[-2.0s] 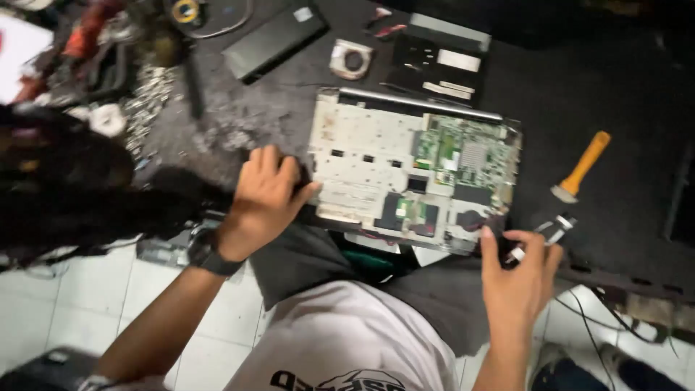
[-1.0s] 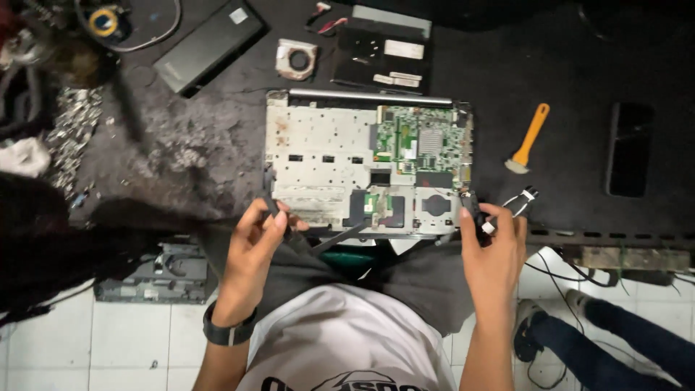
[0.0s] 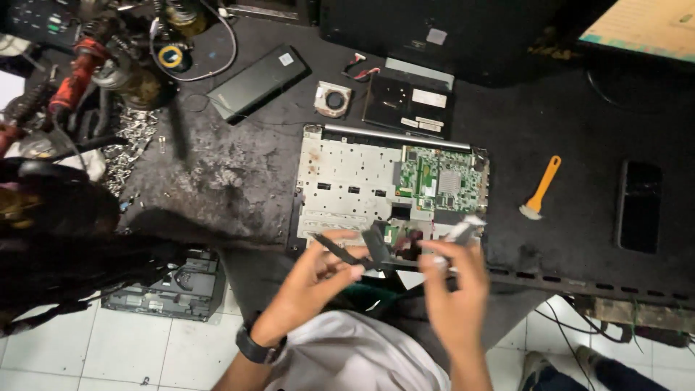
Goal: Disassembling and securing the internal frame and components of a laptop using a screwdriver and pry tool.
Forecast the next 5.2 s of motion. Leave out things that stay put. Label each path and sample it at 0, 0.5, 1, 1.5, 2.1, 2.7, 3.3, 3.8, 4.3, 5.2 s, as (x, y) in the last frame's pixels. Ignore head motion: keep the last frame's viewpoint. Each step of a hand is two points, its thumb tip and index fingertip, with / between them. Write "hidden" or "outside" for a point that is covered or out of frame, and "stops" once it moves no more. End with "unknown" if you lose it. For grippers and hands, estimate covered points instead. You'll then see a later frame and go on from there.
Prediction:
black and white screwdriver: (456, 237) (538, 222) (530, 222) (532, 223) (547, 223) (502, 194) (483, 196) (482, 197) (486, 194) (491, 193)
black plastic speaker strip with red wires: (374, 248) (337, 50) (348, 43) (366, 56) stops
left hand: (359, 272)/(356, 238) (321, 74)/(310, 48) (323, 48)/(319, 14) (321, 41)/outside (382, 214)/(383, 176) stops
right hand: (428, 256)/(422, 245) (512, 226)/(503, 225) (505, 226)/(498, 225) (517, 228)/(502, 215) (526, 221)/(604, 229) (487, 197)/(541, 189) (470, 200)/(503, 191) (472, 202)/(505, 192) (469, 201)/(510, 191) (464, 194)/(525, 188)

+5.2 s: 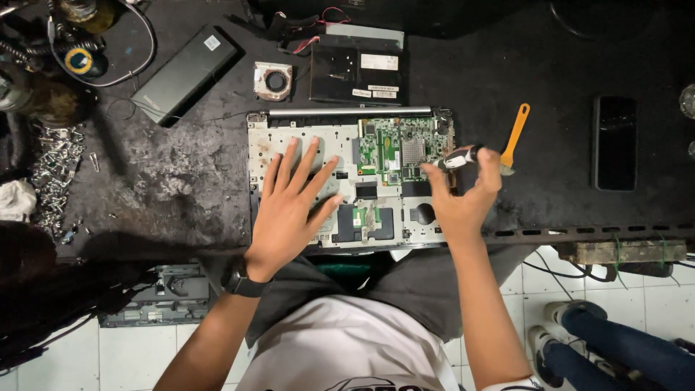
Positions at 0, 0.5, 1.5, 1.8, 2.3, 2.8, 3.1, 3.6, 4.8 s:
black and white screwdriver: (455, 160) (459, 160) (456, 167) (459, 163) (476, 173) (483, 180) (477, 179) (478, 175) (424, 115)
left hand: (341, 199)/(337, 162) (341, 198)/(337, 162) (341, 199)/(337, 163) (341, 199)/(336, 164) (369, 194)/(368, 158) (422, 174)/(420, 172) (360, 79)/(362, 77) (328, 163)/(331, 142) (327, 203)/(321, 170)
right hand: (429, 164)/(488, 149) (436, 166)/(490, 155) (427, 166)/(479, 158) (432, 165)/(486, 156) (452, 172)/(518, 169) (463, 178)/(534, 175) (458, 178)/(510, 179) (457, 173)/(518, 178) (403, 123)/(441, 97)

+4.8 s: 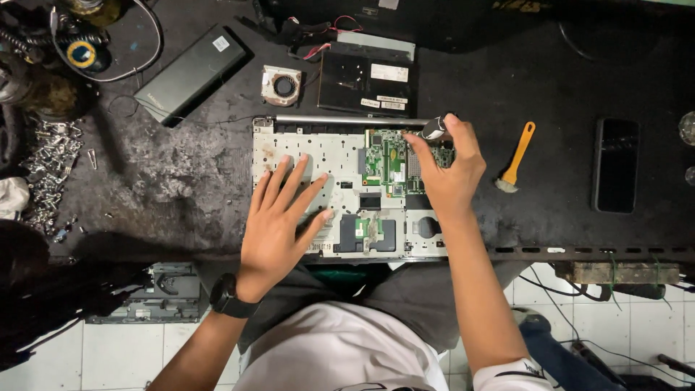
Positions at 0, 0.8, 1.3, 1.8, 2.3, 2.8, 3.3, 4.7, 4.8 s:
black and white screwdriver: (433, 129) (439, 126) (442, 128) (443, 128) (444, 126) (442, 126) (443, 122) (455, 133) (456, 134)
left hand: (332, 212)/(327, 180) (331, 212)/(326, 179) (332, 212)/(327, 180) (331, 212)/(327, 181) (332, 213)/(327, 180) (331, 213)/(327, 181) (332, 213)/(327, 180) (411, 157)/(403, 145) (411, 154)/(406, 151)
right hand: (411, 136)/(452, 113) (424, 136)/(465, 111) (425, 135)/(469, 110) (418, 136)/(470, 113) (419, 134)/(473, 110) (420, 135)/(474, 111) (420, 133)/(475, 103) (430, 139)/(492, 114) (436, 138)/(496, 117)

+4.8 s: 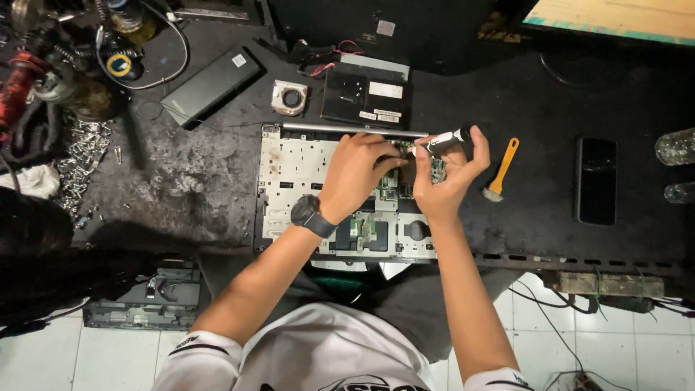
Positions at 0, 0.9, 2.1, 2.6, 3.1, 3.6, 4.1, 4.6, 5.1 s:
black and white screwdriver: (442, 142) (460, 140) (508, 183) (505, 184) (490, 133) (489, 130) (483, 135) (487, 130) (488, 130)
small square silver heatsink: (407, 169) (407, 169) (443, 108) (432, 113) stops
left hand: (401, 159)/(398, 157) (388, 175)/(396, 158) (448, 115)/(450, 92) (344, 190)/(352, 161) (320, 200)/(322, 172) stops
right hand: (425, 146)/(476, 127) (448, 140)/(511, 134) (492, 188)/(545, 179) (483, 187)/(552, 178) (476, 134)/(533, 123) (473, 134)/(523, 120) (467, 139)/(514, 127) (470, 134)/(520, 121) (471, 134)/(522, 121)

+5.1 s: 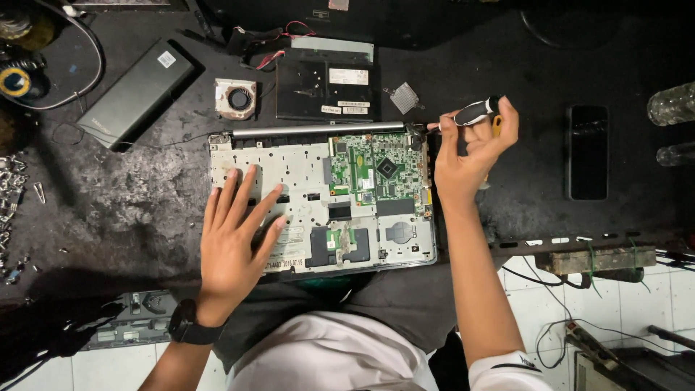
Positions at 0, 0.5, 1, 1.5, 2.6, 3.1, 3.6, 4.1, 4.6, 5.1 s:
black and white screwdriver: (469, 114) (471, 113) (466, 114) (469, 114) (459, 117) (459, 118) (462, 121) (462, 121) (467, 116) (486, 115)
right hand: (451, 120)/(506, 102) (452, 119)/(507, 100) (450, 119)/(502, 98) (453, 119)/(506, 99) (434, 123)/(493, 107) (435, 124)/(492, 109) (444, 128)/(497, 111) (442, 128)/(494, 112) (440, 124)/(507, 108) (465, 118)/(540, 106)

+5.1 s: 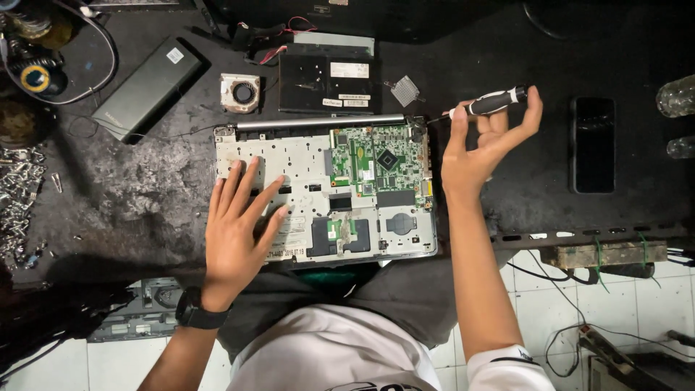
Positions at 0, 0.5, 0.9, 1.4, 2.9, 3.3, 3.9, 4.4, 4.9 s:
black and white screwdriver: (484, 104) (496, 101) (501, 101) (500, 99) (362, 95) (349, 109) (351, 110) (348, 112) (345, 113)
left hand: (287, 209)/(284, 180) (419, 147)/(419, 123) (434, 123)/(427, 124) (346, 78)/(345, 68) (345, 206)/(342, 167) stops
right hand: (463, 108)/(537, 93) (478, 104)/(539, 86) (483, 104)/(544, 90) (482, 102)/(544, 88) (333, 111)/(380, 66) (334, 119)/(362, 84) (340, 122)/(367, 83) (338, 128)/(359, 89) (338, 127)/(354, 88)

